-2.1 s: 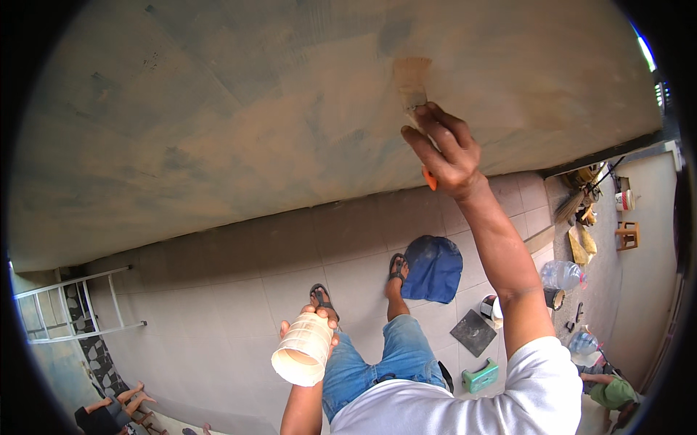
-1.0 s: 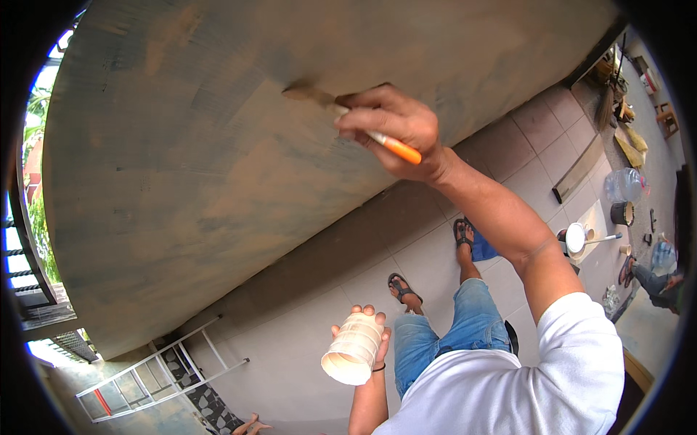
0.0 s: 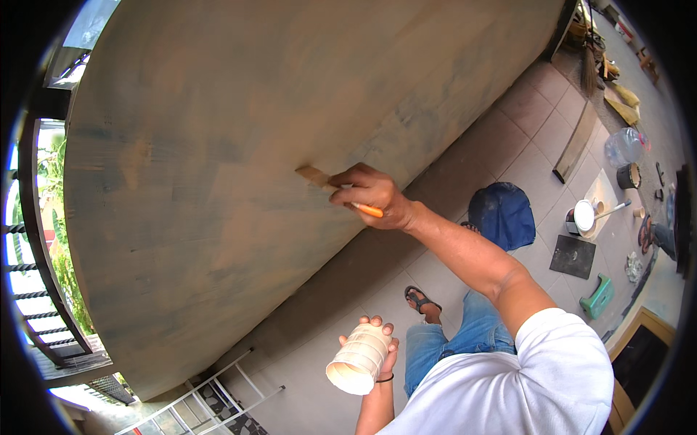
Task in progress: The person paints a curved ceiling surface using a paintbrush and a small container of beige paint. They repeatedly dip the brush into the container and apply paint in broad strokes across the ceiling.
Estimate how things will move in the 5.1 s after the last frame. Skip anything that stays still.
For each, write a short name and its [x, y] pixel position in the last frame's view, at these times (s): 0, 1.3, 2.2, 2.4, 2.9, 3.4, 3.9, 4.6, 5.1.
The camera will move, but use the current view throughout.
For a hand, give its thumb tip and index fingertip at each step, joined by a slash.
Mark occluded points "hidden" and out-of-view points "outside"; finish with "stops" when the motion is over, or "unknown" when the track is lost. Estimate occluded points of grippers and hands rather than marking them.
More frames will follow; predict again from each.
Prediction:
paintbrush with orange-tipped handle: [338, 189] [428, 38] [332, 78] [349, 52] [401, 258] [436, 333] [445, 366] [566, 366] [571, 386]
small plastic cup of beige paint: hidden [359, 357] [361, 363] [362, 359] [358, 354] [352, 362] [367, 367] [449, 366] [456, 375]
right hand: [351, 189]/[345, 188] [419, 47]/[421, 41] [337, 102]/[331, 100] [348, 83]/[340, 79] [404, 253]/[403, 249] [446, 329]/[442, 322] [469, 360]/[461, 352] [587, 356]/[579, 351] [590, 377]/[584, 372]

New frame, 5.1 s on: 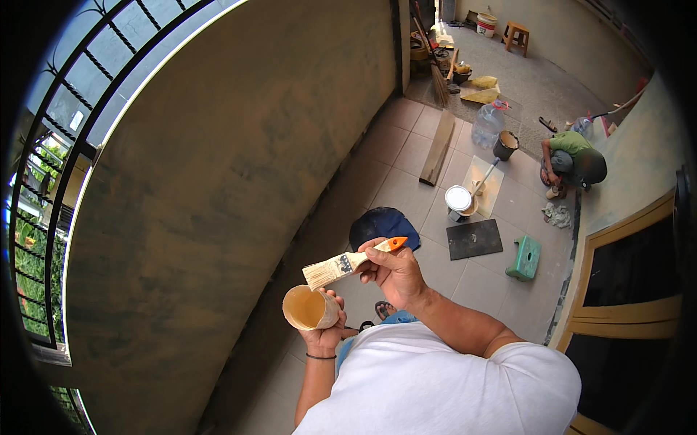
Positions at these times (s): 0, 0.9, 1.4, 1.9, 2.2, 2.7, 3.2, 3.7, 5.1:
paintbrush with orange-tipped handle: [355, 260] [327, 283] [320, 289] [319, 288] [321, 289] [317, 289] [321, 288] [314, 304] [365, 280]
small plastic cup of beige paint: [309, 308] [299, 325] [298, 328] [300, 328] [306, 325] [309, 317] [310, 316] [302, 322] [313, 315]
left hand: [296, 302]/[319, 291] [286, 321]/[306, 308] [284, 324]/[303, 307] [284, 326]/[302, 307] [287, 322]/[303, 304] [287, 319]/[305, 300] [289, 316]/[306, 297] [285, 319]/[303, 302] [314, 304]/[332, 291]
right hand: [372, 249]/[363, 249] [340, 271]/[332, 271] [333, 275]/[325, 275] [331, 274]/[324, 274] [333, 274]/[328, 274] [327, 279]/[321, 276] [328, 281]/[323, 277] [315, 311]/[311, 302] [374, 280]/[365, 274]

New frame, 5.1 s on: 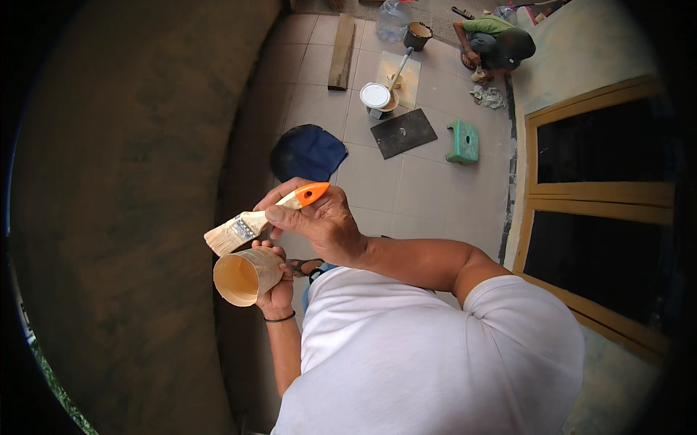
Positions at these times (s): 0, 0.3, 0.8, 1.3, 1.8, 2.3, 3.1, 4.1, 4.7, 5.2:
paintbrush with orange-tipped handle: [265, 219] [305, 187] [263, 256] [243, 267] [234, 260] [231, 272] [211, 258] [124, 255] [35, 240] [39, 229]
small plastic cup of beige paint: [246, 277] [272, 253] [276, 251] [263, 260] [260, 257] [258, 255] [242, 253] [159, 288] [155, 302] [152, 303]
left hand: [241, 264]/[255, 241] [255, 250]/[275, 227] [238, 255]/[257, 234] [229, 268]/[239, 249] [225, 269]/[240, 247] [225, 267]/[239, 246] [215, 269]/[222, 246] [145, 295]/[147, 276] [146, 310]/[147, 288] [140, 309]/[142, 288]
right hand: [275, 214]/[263, 210] [329, 172]/[315, 172] [264, 260]/[257, 250] [248, 272]/[238, 263] [238, 267]/[228, 256] [237, 275]/[228, 266] [214, 260]/[205, 254] [122, 231]/[122, 244] [38, 240]/[35, 230] [44, 233]/[41, 228]

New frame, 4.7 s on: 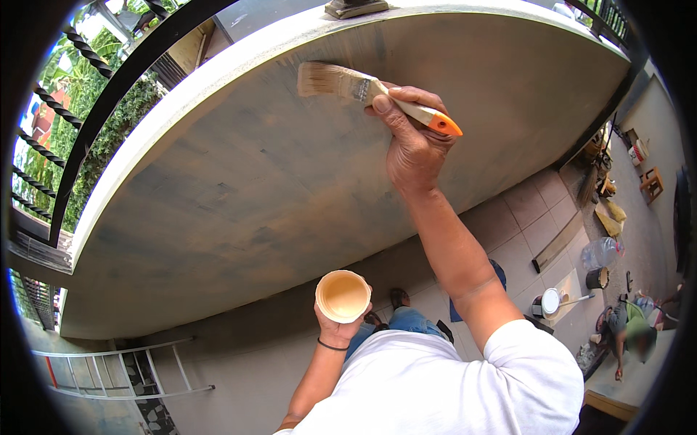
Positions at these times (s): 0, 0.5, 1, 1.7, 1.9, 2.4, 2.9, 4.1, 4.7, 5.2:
paintbrush with orange-tipped handle: [380, 94] [406, 104] [282, 174] [392, 80] [489, 63] [490, 85] [360, 153] [404, 171] [405, 171] [303, 190]
small plastic cup of beige paint: [343, 297] [331, 287] [304, 293] [318, 286] [320, 288] [309, 290] [305, 293] [299, 291] stops
left hand: [322, 287]/[348, 276] [308, 272]/[334, 263] [285, 277]/[314, 270] [297, 269]/[327, 262] [299, 271]/[328, 264] [289, 275]/[320, 268] [285, 277]/[316, 270] stops
right hand: [387, 104]/[402, 94] [402, 118]/[416, 113] [285, 178]/[282, 179] [378, 92]/[388, 86] [465, 57]/[477, 56] [475, 83]/[486, 85] [355, 172]/[355, 168] [393, 179]/[397, 177] [397, 178]/[399, 176] [309, 191]/[305, 190]

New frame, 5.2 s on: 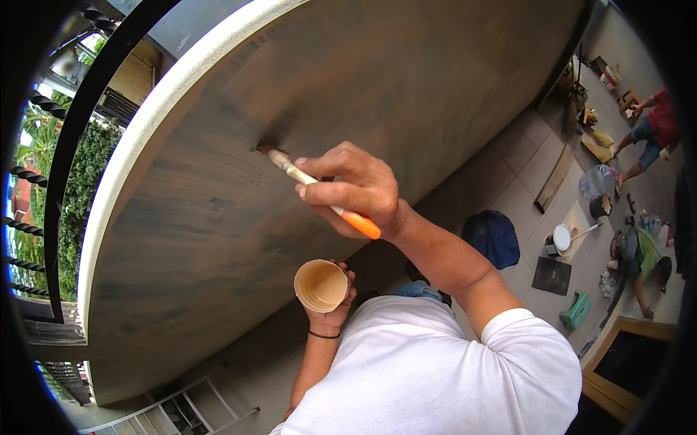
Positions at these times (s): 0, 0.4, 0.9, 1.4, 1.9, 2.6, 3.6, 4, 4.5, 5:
paintbrush with orange-tipped handle: [306, 182] [337, 92] [389, 36] [366, 39] [335, 105] [442, 32] [197, 257] [382, 88] [459, 72] [412, 68]
small plastic cup of beige paint: [322, 286] [321, 285] [319, 287] [316, 291] [318, 290] [326, 288] [322, 284] [312, 296] [314, 300] [320, 295]
left hand: [303, 276]/[330, 263] [302, 275]/[328, 263] [299, 276]/[324, 265] [295, 281]/[320, 268] [298, 280]/[322, 267] [305, 274]/[332, 263] [300, 273]/[328, 262] [295, 286]/[321, 276] [296, 286]/[323, 277] [303, 281]/[329, 266]
right hand: [313, 182]/[310, 181] [328, 99]/[325, 96] [355, 49]/[357, 44] [357, 56]/[375, 49] [335, 122]/[334, 128] [421, 33]/[433, 33] [208, 254]/[197, 259] [366, 93]/[364, 95] [441, 71]/[446, 72] [399, 77]/[406, 75]

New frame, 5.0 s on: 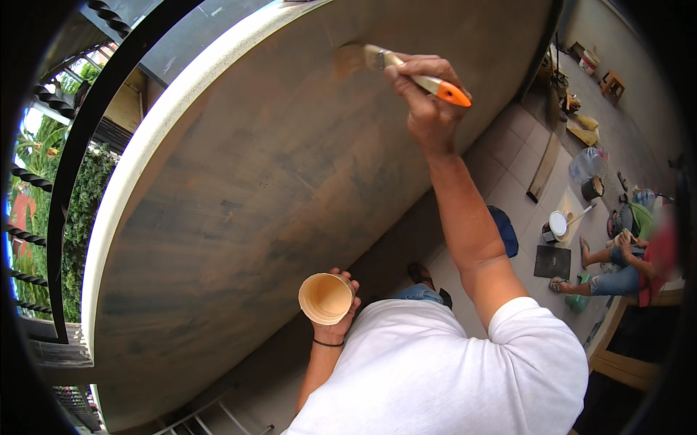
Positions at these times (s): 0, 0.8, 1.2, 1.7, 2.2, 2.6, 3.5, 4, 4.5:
paintbrush with orange-tipped handle: [402, 69] [450, 22] [432, 14] [349, 188] [342, 208] [443, 115] [314, 237] [328, 230] [415, 145]
small plastic cup of beige paint: [327, 299] [340, 286] [349, 282] [351, 291] [332, 308] [322, 317] [323, 314] [307, 327] [306, 334]
left hand: [309, 286]/[334, 270] [323, 278]/[346, 260] [333, 271]/[355, 253] [337, 279]/[358, 261] [321, 294]/[344, 280] [313, 303]/[333, 287] [316, 304]/[336, 286] [300, 318]/[320, 301] [299, 322]/[320, 308]
right hand: [390, 77]/[397, 75] [420, 24]/[434, 22] [423, 20]/[435, 18] [354, 189]/[357, 185] [348, 200]/[349, 200] [422, 119]/[424, 118] [322, 235]/[323, 236] [330, 218]/[329, 219] [396, 148]/[399, 147]

